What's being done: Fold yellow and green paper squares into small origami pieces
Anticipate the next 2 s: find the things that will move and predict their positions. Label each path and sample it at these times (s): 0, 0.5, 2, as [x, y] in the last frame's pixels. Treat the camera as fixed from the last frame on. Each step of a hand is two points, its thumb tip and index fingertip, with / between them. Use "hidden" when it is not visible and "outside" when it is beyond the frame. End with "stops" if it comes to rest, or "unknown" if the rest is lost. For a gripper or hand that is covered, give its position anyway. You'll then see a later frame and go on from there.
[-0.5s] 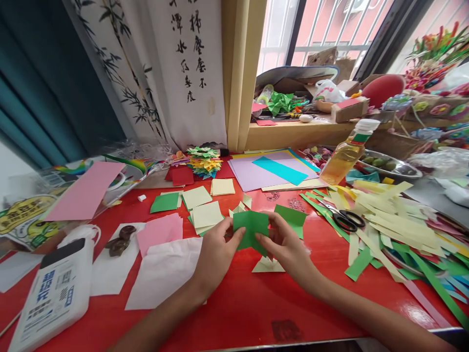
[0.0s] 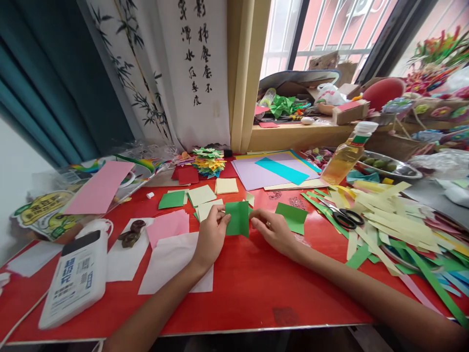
green paper square: [237, 218] [248, 228] [252, 235]
left hand: [231, 215]/[230, 213] [238, 220]/[236, 220] [245, 238]/[247, 234]

